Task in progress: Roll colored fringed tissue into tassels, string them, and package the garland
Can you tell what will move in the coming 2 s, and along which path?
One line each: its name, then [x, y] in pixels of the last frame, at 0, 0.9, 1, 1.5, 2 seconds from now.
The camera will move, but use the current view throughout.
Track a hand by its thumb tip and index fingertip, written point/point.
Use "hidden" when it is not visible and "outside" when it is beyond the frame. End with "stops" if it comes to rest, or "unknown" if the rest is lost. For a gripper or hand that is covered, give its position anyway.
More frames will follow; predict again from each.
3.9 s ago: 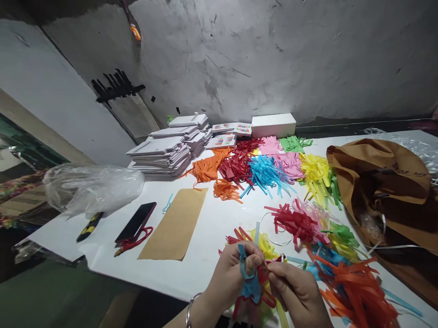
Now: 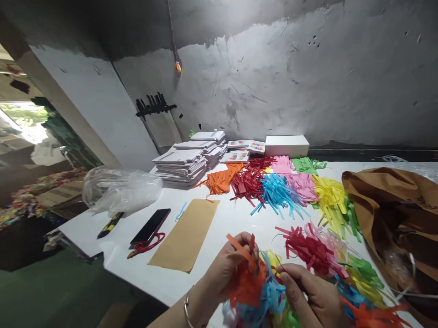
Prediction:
blue tissue tassel: hidden [278, 298] [279, 300] [282, 306] [281, 308]
orange tissue tassel: [247, 276] [262, 286] [263, 288] [263, 295] [263, 295]
left hand: [254, 248]/[250, 248] [265, 258]/[263, 261] [266, 259]/[263, 260] [267, 262]/[270, 266] [271, 264]/[265, 263]

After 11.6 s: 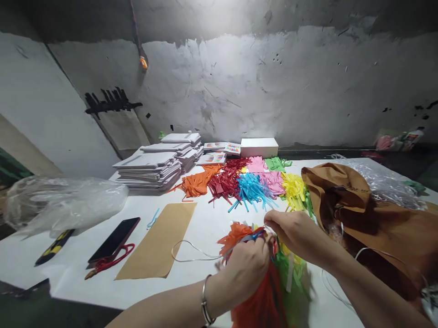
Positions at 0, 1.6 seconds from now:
multicolored tassel garland on white string: [266, 273] [184, 245]

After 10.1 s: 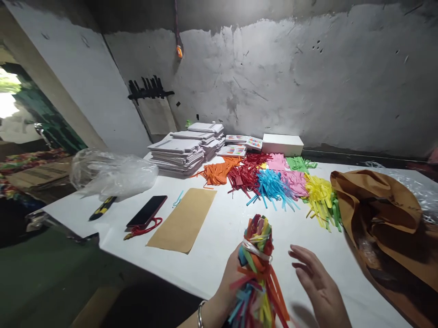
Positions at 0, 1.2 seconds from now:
multicolored tassel garland on white string: [257, 272] [282, 248]
left hand: [270, 259]/[269, 246] [271, 270]/[269, 237]
right hand: [293, 268]/[289, 247] [275, 261]/[264, 241]

